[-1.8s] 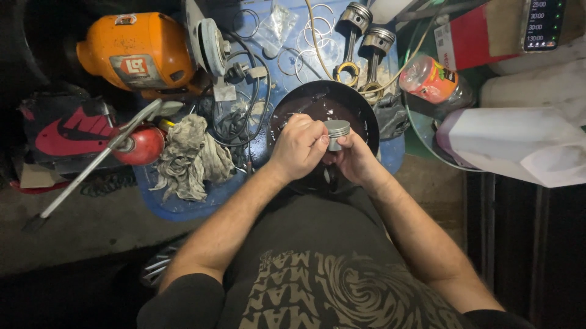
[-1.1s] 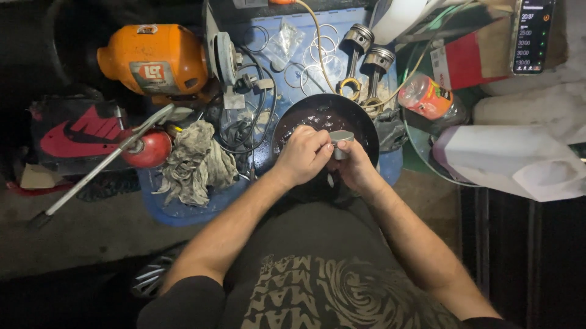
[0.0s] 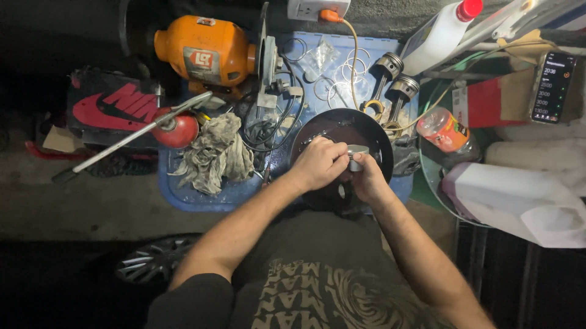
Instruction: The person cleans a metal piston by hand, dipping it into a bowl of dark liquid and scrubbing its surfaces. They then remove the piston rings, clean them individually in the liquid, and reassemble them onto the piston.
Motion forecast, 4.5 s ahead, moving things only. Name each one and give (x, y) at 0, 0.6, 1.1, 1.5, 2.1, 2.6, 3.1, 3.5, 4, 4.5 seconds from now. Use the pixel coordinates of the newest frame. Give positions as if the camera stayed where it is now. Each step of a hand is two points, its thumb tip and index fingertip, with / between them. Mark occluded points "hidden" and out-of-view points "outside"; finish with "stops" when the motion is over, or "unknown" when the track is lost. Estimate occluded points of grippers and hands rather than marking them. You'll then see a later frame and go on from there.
thin metal piston ring: hidden hidden hidden hidden (317, 138) (327, 142) (331, 141) (324, 146) (327, 144) (330, 142)
left hand: (350, 154)/(337, 162) (347, 156)/(338, 165) (350, 156)/(342, 164) (354, 162)/(343, 168) (358, 160)/(344, 167) (353, 160)/(337, 166) (351, 162)/(337, 168) (354, 164)/(339, 170) (352, 161)/(339, 172) (345, 171)/(331, 176)
right hand: (352, 157)/(344, 164) (353, 155)/(342, 158) (352, 155)/(346, 154) (355, 160)/(345, 151) (353, 159)/(357, 151) (358, 156)/(351, 143) (353, 162)/(348, 146) (350, 161)/(351, 147) (349, 160)/(353, 145) (346, 170)/(346, 144)

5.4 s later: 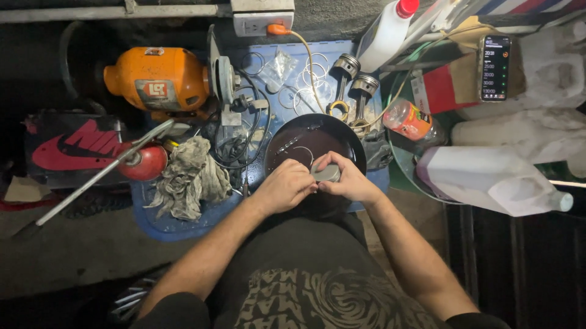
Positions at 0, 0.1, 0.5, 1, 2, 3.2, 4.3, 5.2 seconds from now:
clean silver piston with connecting rod: (327, 174) (328, 173) (329, 170) (332, 169) (336, 166) (339, 166) (346, 163) (345, 164)
thin metal piston ring: (299, 158) (299, 159) (287, 164) (277, 169) (311, 151) (285, 168) (286, 139) (286, 134)
left hand: (317, 186)/(305, 191) (318, 186)/(306, 192) (317, 183)/(308, 189) (318, 181)/(311, 188) (327, 178)/(318, 184) (321, 177)/(308, 187) (310, 171)/(300, 173) (308, 163)/(299, 165)
right hand: (318, 187)/(319, 171) (319, 187)/(323, 172) (318, 182)/(329, 169) (318, 180)/(332, 168) (328, 179)/(330, 146) (325, 179)/(332, 157) (335, 164)/(344, 147) (335, 172)/(339, 152)

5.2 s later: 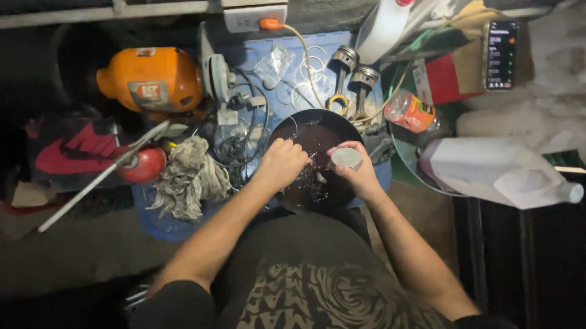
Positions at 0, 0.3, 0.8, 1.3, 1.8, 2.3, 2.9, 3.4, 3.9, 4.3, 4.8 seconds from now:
clean silver piston with connecting rod: (345, 159) (341, 161) (344, 159) (330, 147) (329, 150) (337, 147) (335, 150) (338, 154) (339, 155) (344, 156) (365, 154)
thin metal piston ring: (285, 129) (291, 126) (288, 129) (300, 120) (305, 121) (310, 113) (298, 118) (304, 144) (305, 144) (311, 143) (301, 144)
left hand: (308, 158)/(299, 160) (316, 160)/(304, 161) (314, 161)/(304, 163) (321, 165)/(321, 139) (327, 167)/(323, 143) (336, 165)/(331, 139) (312, 155)/(312, 154) (324, 159)/(314, 172) (327, 158)/(318, 170) (335, 170)/(326, 179) (331, 176)/(315, 187)
right hand: (335, 167)/(339, 146) (331, 174)/(333, 146) (338, 170)/(340, 145) (343, 143)/(333, 131) (342, 153)/(325, 135) (362, 154)/(331, 142) (347, 155)/(324, 134) (342, 164)/(335, 143) (342, 165)/(331, 145) (352, 164)/(325, 157) (355, 161)/(342, 147)

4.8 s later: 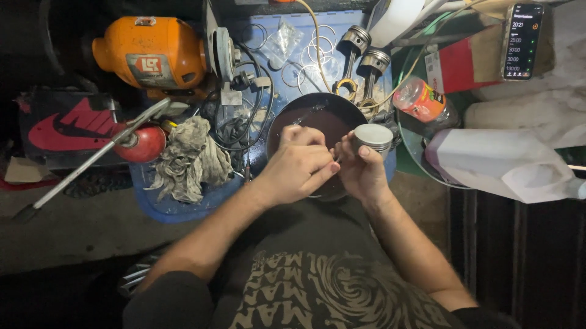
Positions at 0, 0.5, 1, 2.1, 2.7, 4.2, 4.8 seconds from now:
clean silver piston with connecting rod: (372, 142) (354, 146) (353, 148) (356, 149) (356, 154) (344, 136) (354, 139)
thin metal piston ring: (308, 130) (302, 150) (306, 145) (318, 135) (316, 146) (300, 133) (310, 140)
left hand: (338, 164)/(320, 175) (350, 165)/(333, 174) (353, 163)/(333, 174) (355, 163)/(337, 173) (355, 171)/(336, 179) (354, 153)/(333, 158) (358, 161)/(341, 169)
right hand: (361, 149)/(348, 134) (368, 155)/(345, 153) (365, 158)/(339, 155) (365, 156)/(336, 157) (363, 166)/(335, 161) (361, 151)/(328, 156) (374, 151)/(349, 169)

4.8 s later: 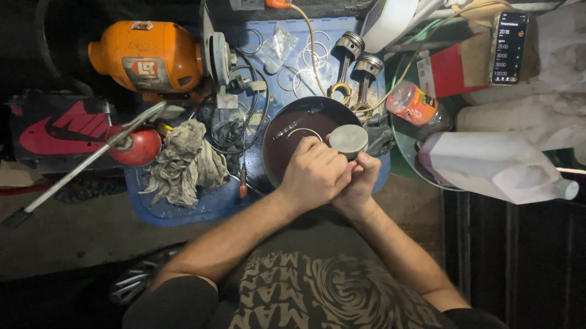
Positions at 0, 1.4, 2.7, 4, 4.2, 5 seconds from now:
clean silver piston with connecting rod: (349, 143) (366, 144) (398, 149) (367, 145) (367, 144) (374, 146)
thin metal piston ring: (306, 143) (311, 130) hidden (321, 136) (319, 145) (338, 138)
left hand: (354, 163)/(336, 172) (353, 162)/(337, 167) (313, 165)/(308, 164) (369, 159)/(350, 168) (369, 158)/(349, 172) (369, 160)/(354, 174)
right hand: (368, 154)/(345, 171) (356, 160)/(344, 140) (387, 167)/(373, 142) (385, 157)/(360, 136) (383, 156)/(357, 138) (383, 149)/(352, 156)

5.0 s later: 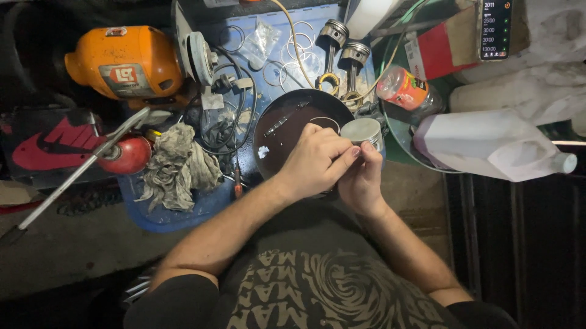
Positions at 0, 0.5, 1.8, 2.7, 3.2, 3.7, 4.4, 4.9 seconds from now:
clean silver piston with connecting rod: (362, 136) (354, 138) (343, 143) (367, 142) (364, 146) (359, 134) (319, 144) (312, 152)
thin metal piston ring: (323, 131) (316, 132) (290, 140) (273, 124) (273, 127) (274, 130) (266, 116) (265, 134)
left hand: (356, 150)/(343, 166) (347, 157)/(333, 172) (328, 164)/(316, 177) (312, 148)/(306, 152) (303, 157)/(301, 158) (332, 158)/(326, 131) (321, 159)/(314, 127) (303, 162)/(300, 135)
right hand: (371, 138)/(340, 148) (364, 148)/(333, 156) (337, 156)/(328, 166) (340, 158)/(340, 152) (339, 161)/(344, 142) (341, 139)/(327, 132) (305, 174)/(324, 131) (300, 173)/(320, 133)

